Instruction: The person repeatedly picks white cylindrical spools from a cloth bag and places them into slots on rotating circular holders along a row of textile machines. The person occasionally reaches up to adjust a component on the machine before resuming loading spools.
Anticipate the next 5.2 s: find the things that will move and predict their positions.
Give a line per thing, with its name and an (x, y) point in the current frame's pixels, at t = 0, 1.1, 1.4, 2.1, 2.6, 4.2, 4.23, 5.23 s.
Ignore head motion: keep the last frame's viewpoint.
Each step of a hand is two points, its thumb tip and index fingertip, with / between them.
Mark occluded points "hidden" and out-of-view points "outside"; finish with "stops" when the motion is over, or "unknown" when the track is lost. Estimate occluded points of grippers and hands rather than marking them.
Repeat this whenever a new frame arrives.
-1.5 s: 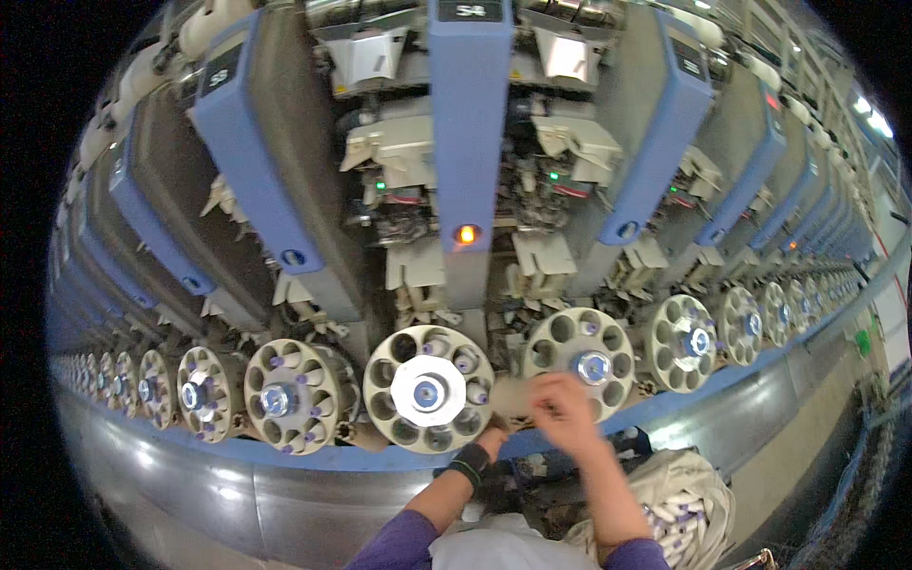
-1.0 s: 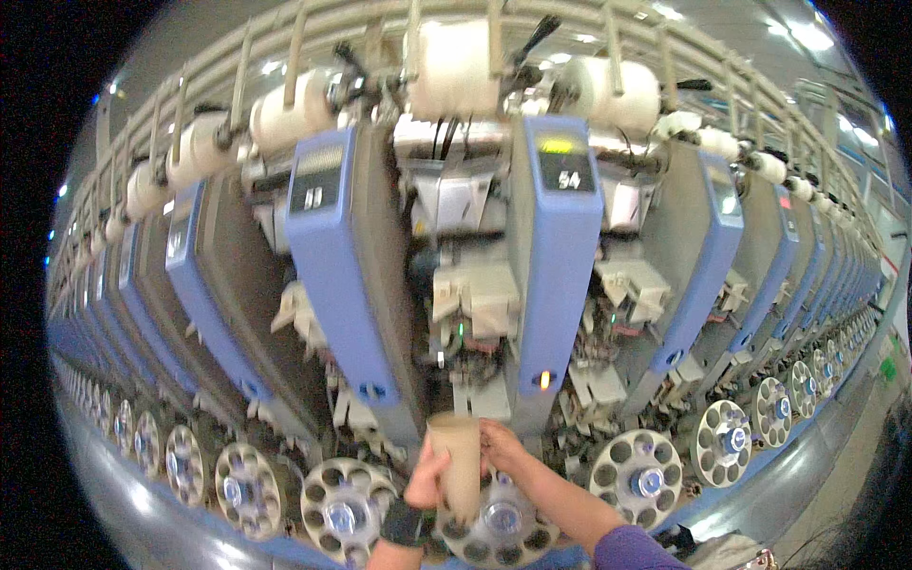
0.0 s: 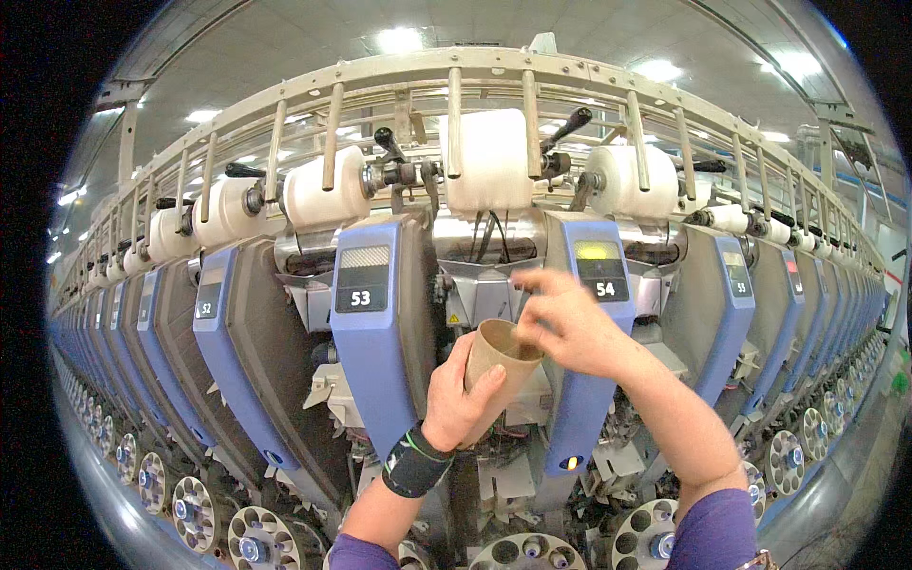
brown cardboard cone: (494, 373) (464, 319) (485, 274) (520, 190) (512, 204) hidden hidden hidden
black-handled cradle lever: (567, 128) (576, 139) (564, 182) (580, 172) hidden hidden hidden hidden
left hand: (507, 373)/(490, 336) (464, 325)/(444, 307) (496, 269)/(472, 257) (530, 202)/(511, 184) (513, 446)/(518, 431) outside outside outside
right hand: (529, 328)/(536, 317) (599, 141)/(597, 135) (583, 183)/(583, 171) (600, 182)/(604, 178) (596, 262)/(603, 236) unknown

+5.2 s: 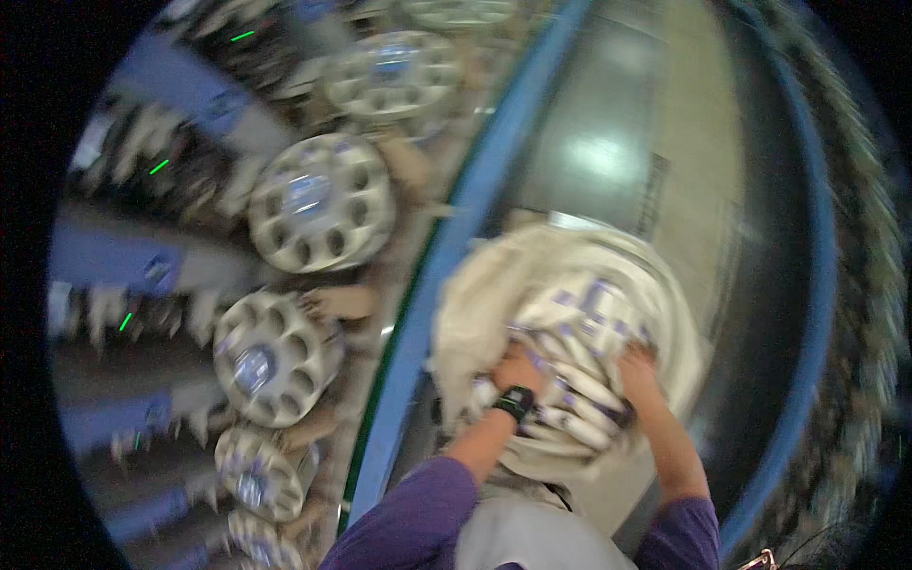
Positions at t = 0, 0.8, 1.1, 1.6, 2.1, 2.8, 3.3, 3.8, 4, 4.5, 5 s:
bunch of white yarn spools: hidden (402, 364) (327, 451) (273, 450) (255, 463) (248, 488) (247, 494) (274, 508) stops
cloth bag of spools: (567, 349) (594, 280) (594, 280) (594, 280) (594, 280) (594, 280) (594, 280) (594, 280) (594, 280) (594, 280) (593, 273)
left hand: (531, 374)/(510, 348) (434, 376)/(436, 354) (281, 445)/(291, 435) (234, 454)/(237, 446) (223, 474)/(227, 467) (219, 496)/(220, 488) (257, 501)/(254, 495) (199, 511)/(216, 525) (219, 481)/(236, 485) (262, 396)/(273, 392) (611, 258)/(608, 222)
right hand: (627, 370)/(621, 361) (541, 315)/(545, 277) (448, 386)/(463, 392) (384, 456)/(389, 458) (489, 393)/(493, 391) (323, 516)/(326, 513) (244, 557)/(261, 562) (186, 493)/(197, 499) (260, 483)/(261, 479) (546, 349)/(546, 342) (639, 255)/(635, 246)

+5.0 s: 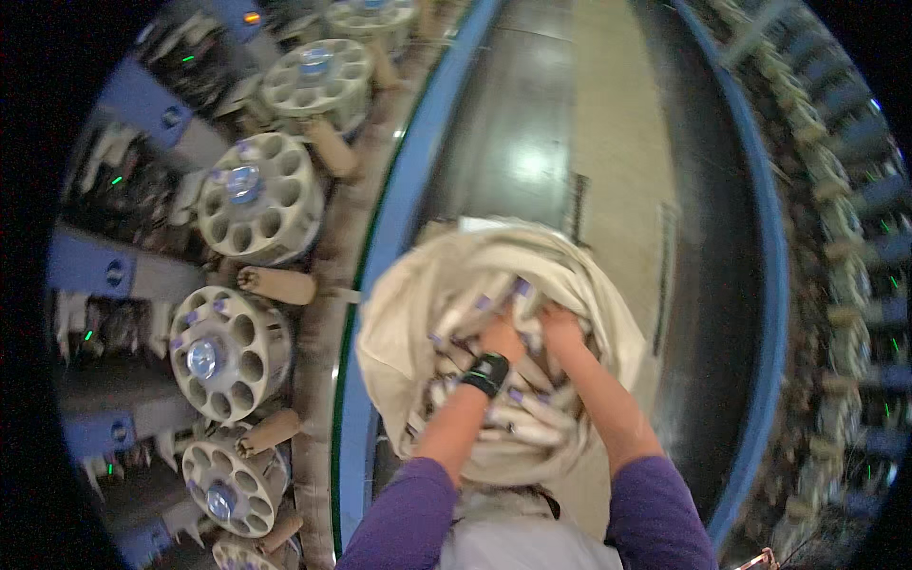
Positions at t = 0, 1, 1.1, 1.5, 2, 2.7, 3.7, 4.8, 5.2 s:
bunch of white yarn spools: (524, 316) (432, 390) (394, 429) (228, 492) (183, 458) (133, 393) (143, 447) (180, 480) (203, 503)
cloth bag of spools: (502, 353) (526, 205) stops
left hand: (517, 338)/(510, 300) (425, 384)/(414, 345) (377, 414)/(374, 403) (192, 491)/(193, 477) (160, 466)/(158, 453) (116, 420)/(111, 397) (125, 480)/(120, 459) (165, 507)/(162, 493) (198, 505)/(196, 502)
right hand: (550, 326)/(545, 315) (498, 354)/(498, 318) (395, 382)/(390, 351) (267, 468)/(268, 452) (218, 490)/(219, 480) (187, 337)/(194, 334) (481, 59)/(482, 66) (172, 454)/(199, 502) (214, 500)/(224, 500)

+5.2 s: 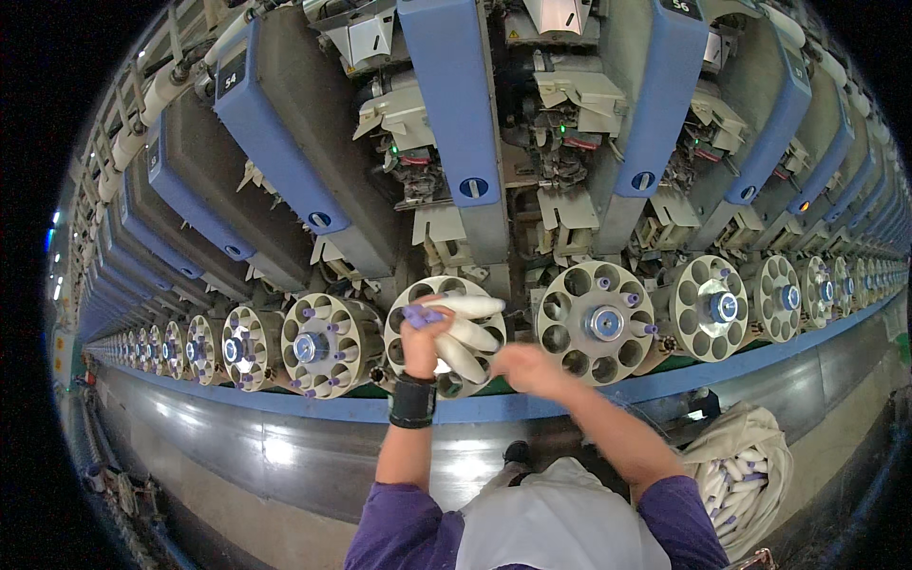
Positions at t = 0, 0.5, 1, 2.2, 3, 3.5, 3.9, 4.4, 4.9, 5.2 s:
bunch of white yarn spools: (459, 332) (474, 344) (480, 348) (489, 354) (494, 347) stops
bunch of white yarn spools: hidden hidden hidden hidden hidden hidden (684, 504) (751, 500) (741, 457) (716, 392)
left hand: (447, 321)/(447, 315) (483, 350)/(483, 332) (460, 370)/(450, 340) (481, 385)/(491, 369) (405, 315)/(410, 317) (682, 441)/(687, 434) (674, 494)/(671, 481) (724, 483)/(721, 469) (757, 459)/(767, 445) (727, 372)/(733, 366)
right hand: (495, 364)/(494, 371) (517, 324)/(506, 339) (502, 262)/(491, 282) (510, 267)/(513, 277) (506, 350)/(512, 324) (708, 511)/(724, 511) (679, 540)/(693, 525) (779, 500)/(773, 497) (742, 442)/(730, 433) (740, 378)/(732, 371)

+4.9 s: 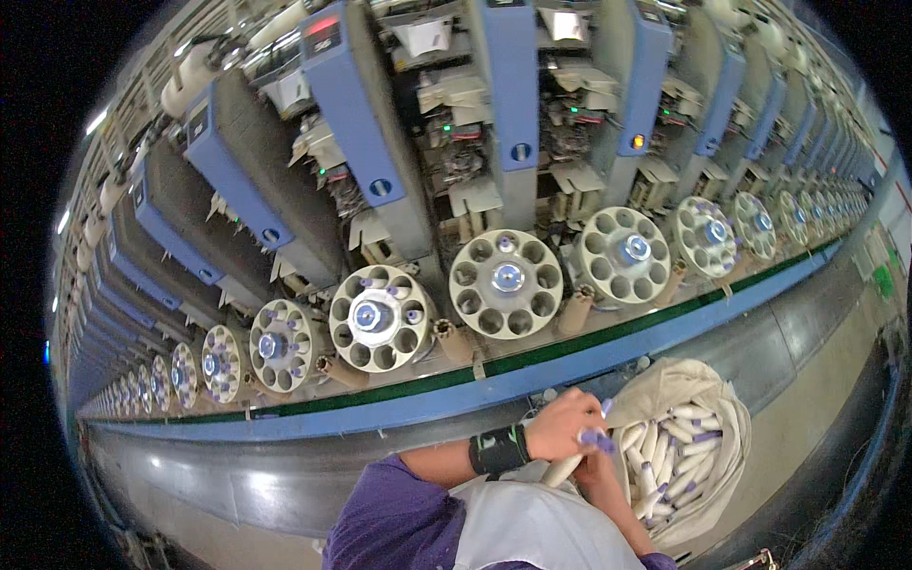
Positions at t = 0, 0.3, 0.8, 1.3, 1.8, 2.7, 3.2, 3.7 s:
bunch of white yarn spools: (581, 446) (519, 370) (528, 322) (560, 286) (563, 300) (446, 342) (392, 362) (388, 371)
left hand: (591, 448)/(602, 431) (510, 346)/(525, 340) (490, 295)/(508, 287) (513, 266)/(524, 252) (521, 287)/(529, 272) (405, 341)/(412, 320) (349, 364)/(357, 344) (406, 379)/(393, 363)
right hand: (589, 428)/(579, 419) (561, 354)/(563, 347) (554, 350)/(540, 352) (566, 355)/(553, 362) (625, 342)/(631, 345) (733, 341)/(727, 337) (475, 358)/(474, 366) (420, 358)/(422, 358)

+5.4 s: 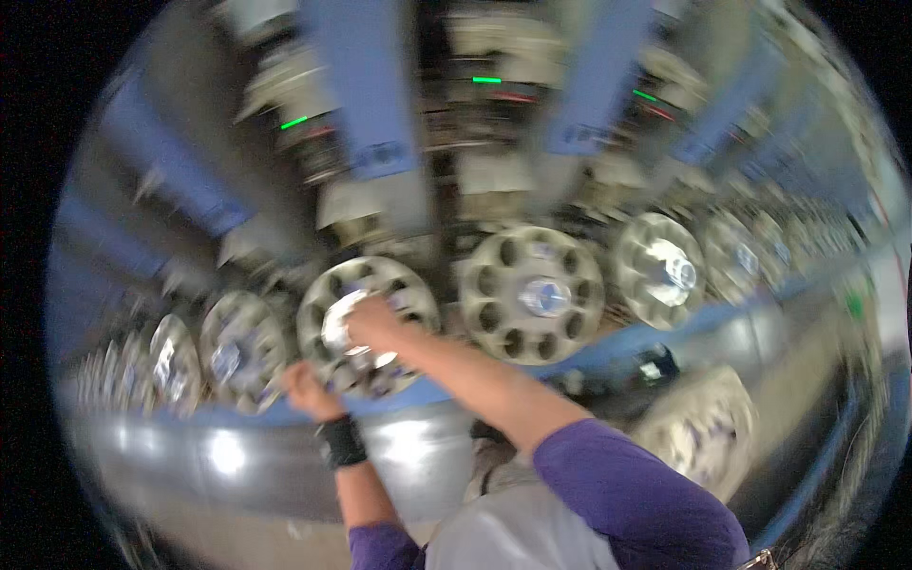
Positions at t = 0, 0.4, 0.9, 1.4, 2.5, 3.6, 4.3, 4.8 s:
bunch of white yarn spools: hidden hidden (695, 478) (690, 491) (707, 360) (702, 263) (722, 265) (725, 257)
left hand: (306, 364)/(308, 363) (531, 357)/(533, 355) (686, 482)/(685, 482) (680, 487)/(686, 480) (701, 326)/(705, 324) (689, 220)/(692, 220) (713, 235)/(714, 227) (714, 231)/(717, 226)
right hand: (342, 337)/(342, 326) (587, 382)/(586, 373) (693, 500)/(699, 501) (677, 504)/(677, 506) (715, 405)/(700, 395) (812, 370)/(809, 375) (748, 343)/(745, 356) (754, 337)/(751, 340)

